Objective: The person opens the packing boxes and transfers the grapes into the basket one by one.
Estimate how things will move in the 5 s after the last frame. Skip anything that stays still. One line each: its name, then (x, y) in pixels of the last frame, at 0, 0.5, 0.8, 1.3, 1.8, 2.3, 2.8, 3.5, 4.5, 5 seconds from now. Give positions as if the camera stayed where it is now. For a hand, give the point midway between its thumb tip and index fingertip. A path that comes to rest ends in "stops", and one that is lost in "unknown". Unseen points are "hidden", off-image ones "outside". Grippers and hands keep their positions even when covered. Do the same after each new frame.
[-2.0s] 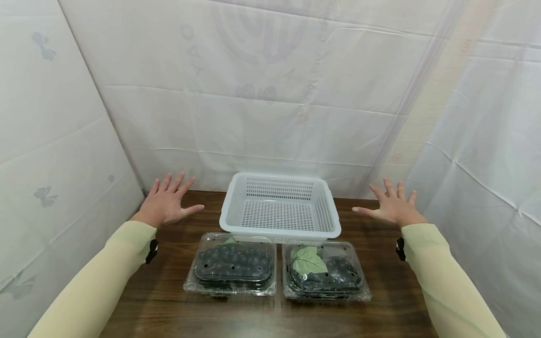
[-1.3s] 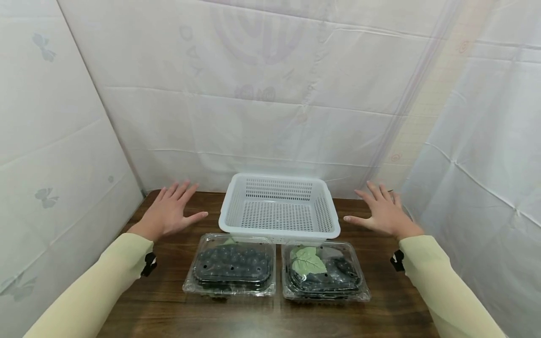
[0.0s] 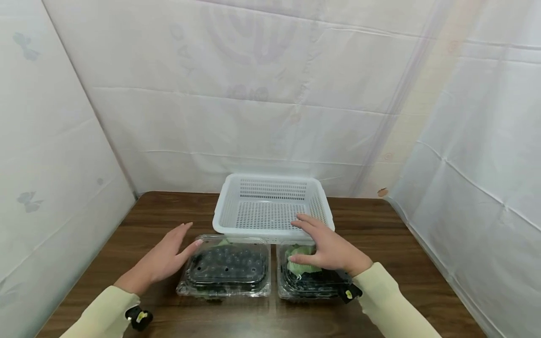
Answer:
left hand: (189, 233) (188, 243) (186, 246) (184, 253) (183, 260) stops
right hand: (284, 241) (262, 256) (251, 259) (237, 270) (230, 275) (223, 277) (215, 279) (196, 282) (191, 284) (187, 281)

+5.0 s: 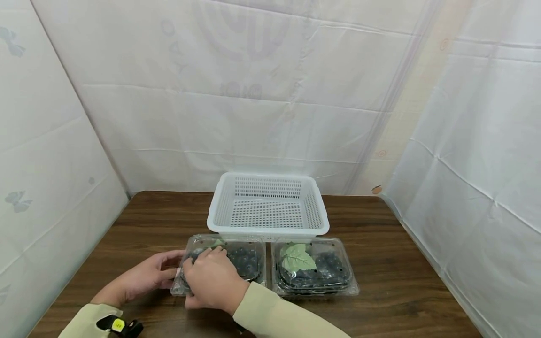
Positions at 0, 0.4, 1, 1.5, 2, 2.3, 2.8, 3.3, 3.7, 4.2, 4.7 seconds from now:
right hand: (182, 280) (178, 278) (180, 287) (178, 291) (179, 287) (181, 289) (183, 284) (185, 281) (195, 279) (216, 280) (228, 279)

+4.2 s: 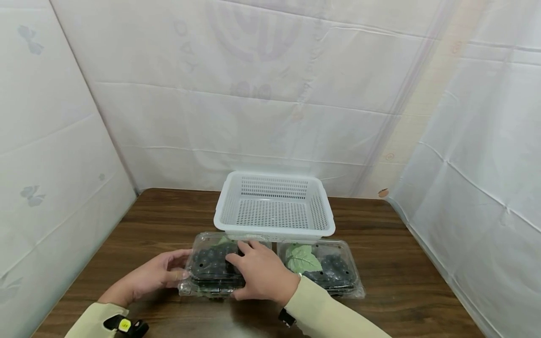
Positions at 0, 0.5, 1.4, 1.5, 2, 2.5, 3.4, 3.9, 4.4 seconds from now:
clear plastic clamshell box: (228, 265) (228, 264) (228, 264) (228, 264) (227, 264) (225, 266) (215, 266) (204, 264) (193, 256)
bunch of dark grapes: (227, 264) (227, 264) (227, 264) (227, 264) (227, 264) (224, 268) (216, 273) (200, 270) (186, 263)
left hand: (185, 264) (185, 264) (185, 264) (185, 264) (185, 264) (182, 266) (173, 260) (162, 250) (158, 236)
right hand: (222, 279) (233, 278) (243, 279) (242, 279) (243, 278) (241, 272) (233, 242) (223, 233) (217, 223)

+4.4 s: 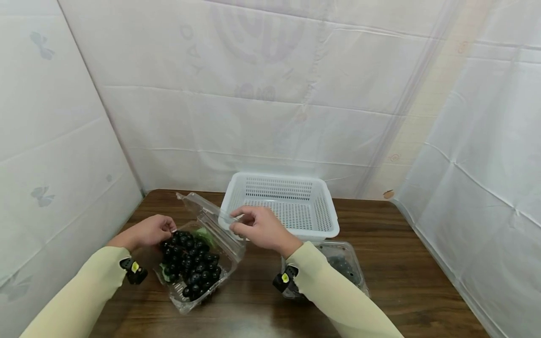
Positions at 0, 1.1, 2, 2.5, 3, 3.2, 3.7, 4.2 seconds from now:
clear plastic clamshell box: (198, 256) (183, 244) (180, 242) (178, 242) (179, 243) (178, 244) (174, 249) (171, 255)
bunch of dark grapes: (191, 263) (176, 247) (174, 246) (174, 246) (174, 246) (172, 246) (167, 252) (162, 258)
left hand: (164, 235) (174, 216) (168, 208) (141, 217) (138, 240) (139, 240) (133, 241) (130, 245)
right hand: (222, 224) (216, 225) (211, 218) (209, 211) (211, 208) (211, 210) (211, 221) (212, 232)

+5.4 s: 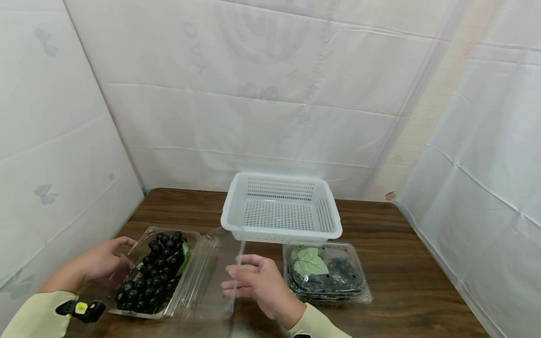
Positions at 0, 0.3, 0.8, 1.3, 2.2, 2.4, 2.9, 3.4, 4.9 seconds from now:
clear plastic clamshell box: (174, 273) (177, 274) (181, 277) (184, 274) (185, 272) (185, 272) (185, 273) (187, 273) (208, 276)
bunch of dark grapes: (156, 273) (156, 273) (154, 275) (158, 272) (159, 270) (159, 270) (159, 270) (161, 271) (186, 274)
left hand: (123, 255) (124, 255) (123, 257) (126, 254) (127, 255) (127, 254) (128, 256) (131, 256) (155, 259)
right hand: (225, 265) (229, 272) (235, 278) (239, 279) (234, 270) (216, 269) (187, 282) (182, 285) (208, 289)

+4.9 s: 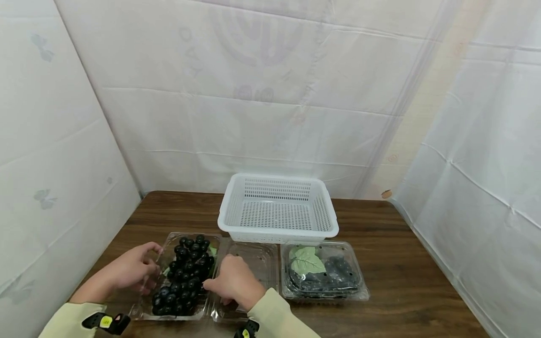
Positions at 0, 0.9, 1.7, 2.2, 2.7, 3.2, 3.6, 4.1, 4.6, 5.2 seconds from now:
right hand: (205, 291) (192, 265) (187, 249) (180, 250) (177, 257) (178, 260) (176, 261) (178, 259) (182, 257) (183, 257)

